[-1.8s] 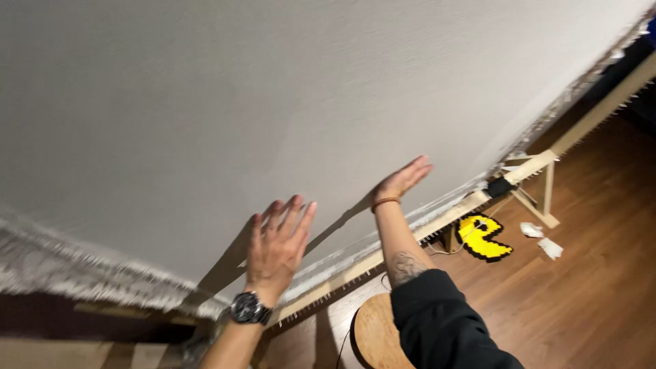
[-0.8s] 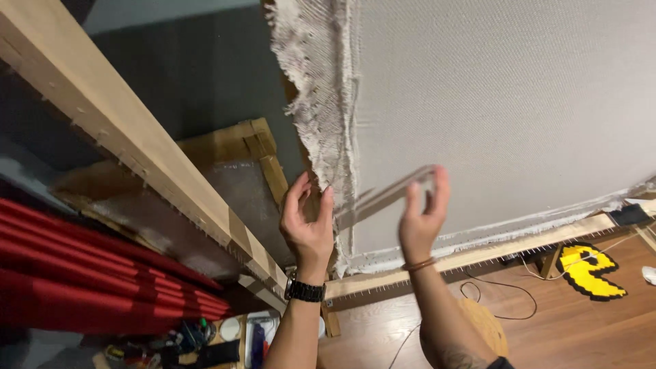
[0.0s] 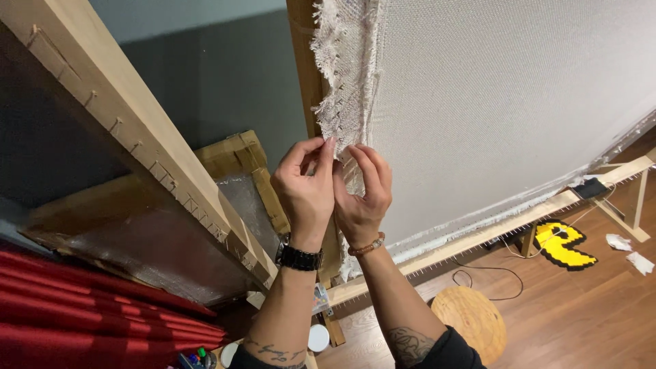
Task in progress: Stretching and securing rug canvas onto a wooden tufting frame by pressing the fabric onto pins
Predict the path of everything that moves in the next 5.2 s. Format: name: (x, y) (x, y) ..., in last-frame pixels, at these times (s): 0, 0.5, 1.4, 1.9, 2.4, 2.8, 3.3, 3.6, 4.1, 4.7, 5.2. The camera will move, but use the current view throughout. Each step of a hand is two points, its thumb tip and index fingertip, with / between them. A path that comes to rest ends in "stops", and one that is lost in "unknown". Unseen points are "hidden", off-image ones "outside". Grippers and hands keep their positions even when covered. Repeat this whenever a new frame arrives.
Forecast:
white tufting canvas: (472, 108) (470, 117) (478, 111) (480, 114) (476, 111) (478, 112) (481, 117) (477, 118) (477, 113) (475, 121) (475, 122)
left hand: (334, 141)/(329, 143) (345, 151)/(339, 150) (338, 150)/(336, 151) (348, 153)/(339, 158) (342, 154)/(341, 161) (335, 156)/(333, 167) (329, 156)/(329, 171) (327, 157)/(325, 171) (322, 150)/(320, 162) (346, 168)/(335, 170) (343, 163)/(334, 164)
right hand: (335, 163)/(351, 147) (333, 171)/(346, 165) (347, 173)/(348, 174) (338, 171)/(337, 163) (337, 169)/(334, 160) (332, 173)/(332, 163) (328, 175)/(326, 172) (328, 174)/(323, 176) (324, 171)/(323, 174) (348, 178)/(351, 163) (337, 179)/(352, 166)

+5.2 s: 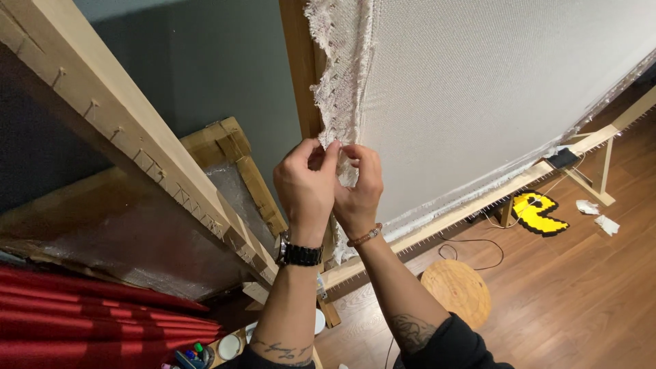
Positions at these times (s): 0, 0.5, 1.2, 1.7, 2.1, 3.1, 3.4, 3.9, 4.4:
white tufting canvas: (461, 97) (461, 102) (459, 101) (457, 105) (450, 109) (446, 86) (444, 86) (446, 81) (449, 83)
left hand: (337, 145)/(328, 147) (334, 146)/(326, 143) (338, 147)/(326, 149) (334, 147)/(329, 156) (327, 148)/(324, 160) (329, 144)/(321, 158) stops
right hand: (331, 162)/(345, 147) (336, 162)/(336, 165) (337, 163)/(335, 158) (332, 173)/(333, 175) (323, 175)/(325, 177) (343, 158)/(341, 151) (343, 150)/(348, 143) (338, 136)/(345, 138) (334, 127)/(344, 141)

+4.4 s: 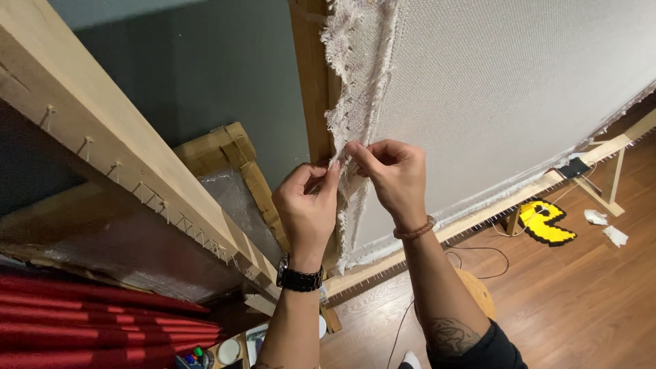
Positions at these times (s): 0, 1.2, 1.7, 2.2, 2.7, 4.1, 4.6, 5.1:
white tufting canvas: (472, 105) (478, 99) (475, 104) (476, 108) (473, 117) (466, 114) (470, 114) (469, 121)
left hand: (336, 165)/(332, 175) (359, 181)/(346, 182) (353, 181)/(348, 185) (348, 185)/(348, 192) (340, 193)/(340, 201) (354, 195)/(344, 196) (346, 202)/(348, 206) (339, 201)/(340, 208)
right hand: (345, 145)/(356, 159) (358, 162)/(350, 145) (357, 178)/(350, 174) (353, 176)/(347, 174) (353, 177)/(347, 175) (355, 183)/(349, 184) (357, 192)/(352, 191) (354, 192)/(347, 191)

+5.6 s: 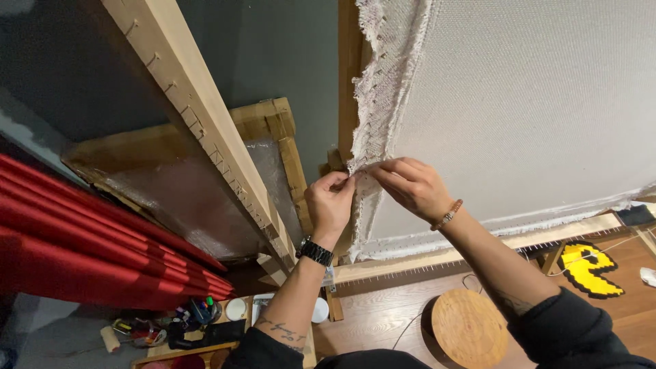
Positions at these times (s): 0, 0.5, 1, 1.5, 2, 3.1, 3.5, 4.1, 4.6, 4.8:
white tufting canvas: (500, 118) (495, 126) (503, 124) (500, 126) (501, 140) (488, 122) (488, 131) stops
left hand: (354, 178)/(352, 179) (373, 189)/(360, 189) (361, 194)/(364, 193) (371, 186)/(369, 191) (360, 190)/(359, 192) (359, 196)/(351, 198) (366, 199)/(364, 203) (369, 201)/(370, 204) (365, 204)/(364, 205) (362, 200)/(360, 201)
right hand: (378, 175)/(373, 174) (372, 176)/(369, 175) (374, 178)/(370, 175) (373, 178)/(368, 176) (371, 179)/(366, 178) (373, 177)/(369, 176) (374, 188)/(366, 187) stops

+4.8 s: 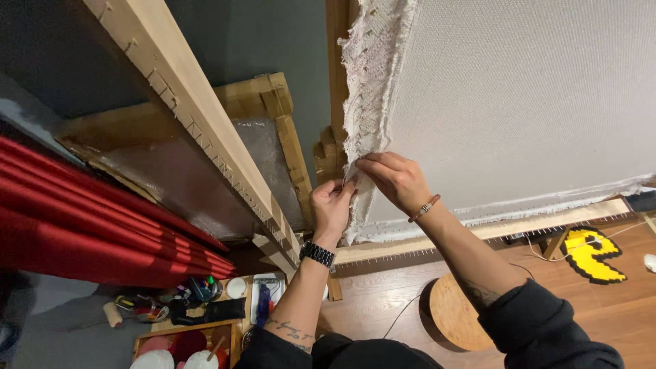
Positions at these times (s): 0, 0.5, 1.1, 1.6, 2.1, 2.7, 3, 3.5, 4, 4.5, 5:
white tufting canvas: (492, 109) (491, 96) (486, 96) (476, 125) (457, 157) (461, 209) (465, 214) (465, 215) (460, 210) (450, 216) (442, 215)
right hand: (366, 166)/(358, 165) (367, 168)/(362, 164) (368, 169)/(365, 171) (367, 178)/(362, 176) (365, 179)/(362, 177) (364, 181)/(361, 182) (366, 181)/(363, 183) (365, 185)/(362, 186) (365, 184)/(360, 182) (362, 184)/(358, 183) (364, 183)/(363, 184)

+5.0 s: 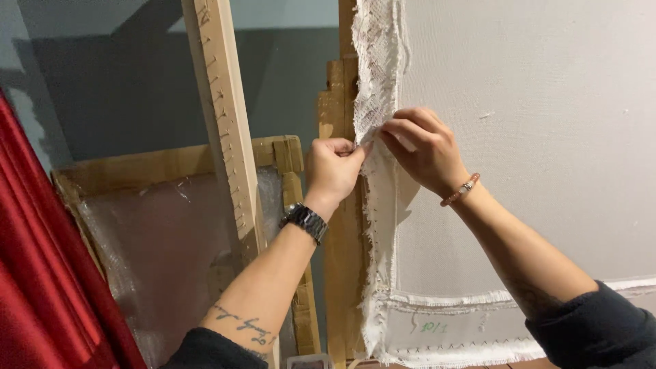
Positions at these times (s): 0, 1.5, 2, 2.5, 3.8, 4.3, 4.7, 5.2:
white tufting canvas: (510, 174) (518, 191) (502, 195) (501, 193) (487, 198) (482, 195) (484, 197) (493, 201)
left hand: (364, 148)/(362, 158) (368, 181)/(371, 186) (372, 172)/(367, 188) (373, 178)/(366, 193) (367, 162)/(366, 173) (366, 163)/(366, 170) (364, 161)/(365, 170) (372, 170)/(371, 173)
right hand: (382, 133)/(381, 127) (380, 160)/(379, 161) (379, 160)/(376, 157) (382, 152)/(379, 146) (377, 144)/(376, 145) (379, 145)/(376, 146) (389, 161)/(386, 158) (383, 173)/(378, 171)

